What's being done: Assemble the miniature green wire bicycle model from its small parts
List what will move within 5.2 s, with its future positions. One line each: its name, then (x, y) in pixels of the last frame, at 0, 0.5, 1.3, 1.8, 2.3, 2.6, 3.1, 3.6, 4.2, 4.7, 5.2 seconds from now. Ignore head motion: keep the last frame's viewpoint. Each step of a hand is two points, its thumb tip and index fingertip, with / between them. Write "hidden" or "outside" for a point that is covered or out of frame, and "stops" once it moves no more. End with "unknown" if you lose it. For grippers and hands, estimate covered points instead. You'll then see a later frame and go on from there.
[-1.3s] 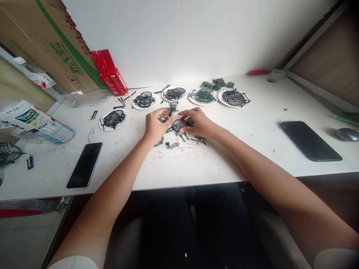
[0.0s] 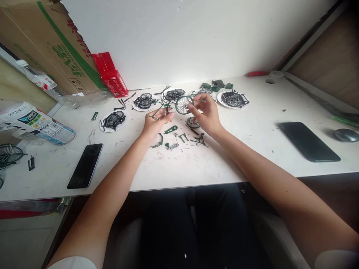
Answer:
green miniature bicycle frame: (166, 108) (168, 110) (170, 110) (169, 112) (172, 113) (171, 113) (173, 114) stops
miniature spoked bicycle wheel: (184, 105) (184, 107) (181, 110) (177, 112) (178, 114) (177, 113) (177, 114) (177, 114) stops
left hand: (177, 114)/(172, 111) (178, 116)/(174, 113) (180, 117)/(176, 115) (179, 116)/(174, 115) (181, 119)/(177, 118) (180, 118)/(175, 116) (179, 120)/(176, 120) stops
right hand: (188, 104)/(191, 97) (189, 105)/(192, 95) (183, 111)/(183, 104) (180, 115)/(179, 114) (180, 112)/(186, 120) (180, 114)/(183, 118) (182, 117)/(183, 118) (180, 114)/(183, 120) (179, 116)/(183, 122) (181, 110)/(184, 126) (180, 113)/(184, 125)

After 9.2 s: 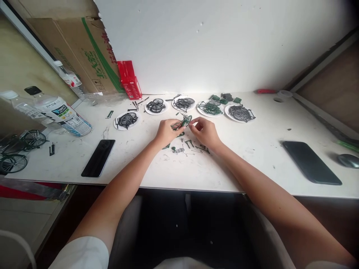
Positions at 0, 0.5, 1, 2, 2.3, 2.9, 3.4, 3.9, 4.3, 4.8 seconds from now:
green miniature bicycle frame: (183, 122) (182, 122) (183, 120) (181, 125) (181, 124) (179, 128) (181, 129) (181, 132) (189, 135) (188, 137)
miniature spoked bicycle wheel: (187, 121) (186, 121) (187, 119) (186, 123) (186, 124) (184, 127) (186, 128) (185, 131) (195, 133) (203, 136)
left hand: (187, 128)/(184, 127) (185, 126)/(183, 125) (187, 125)/(184, 124) (186, 131)/(180, 131) (187, 131)/(182, 129) (186, 135)/(181, 133) (184, 135)/(181, 133) (184, 138)/(180, 140) (193, 143)/(188, 141) (191, 143)/(186, 144)
right hand: (189, 125)/(190, 126) (188, 125)/(189, 125) (190, 123)/(191, 124) (188, 125)/(190, 129) (189, 125)/(190, 130) (188, 127)/(189, 131) (188, 125)/(188, 134) (187, 133)/(189, 138) (195, 135)/(197, 143) (195, 136)/(197, 146)

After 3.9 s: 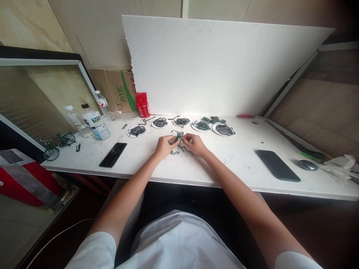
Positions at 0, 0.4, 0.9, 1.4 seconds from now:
miniature spoked bicycle wheel: (181, 137) (188, 138) (194, 141) (193, 142)
left hand: (180, 142)/(177, 144) (186, 145)/(182, 145) stops
right hand: (182, 138)/(184, 142) (187, 139)/(189, 146) stops

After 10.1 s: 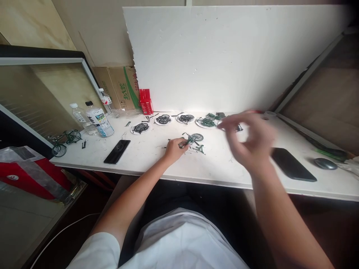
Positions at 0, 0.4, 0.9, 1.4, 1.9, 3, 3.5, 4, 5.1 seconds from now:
miniature spoked bicycle wheel: (197, 137) (188, 137) (196, 139) stops
right hand: (219, 130)/(216, 123) (192, 144)/(190, 144) (192, 141)/(192, 141) (193, 139)/(194, 145) (192, 140)/(194, 145) (193, 141)/(194, 146) (194, 139)/(193, 146) (194, 139)/(194, 147) (194, 141)/(196, 147)

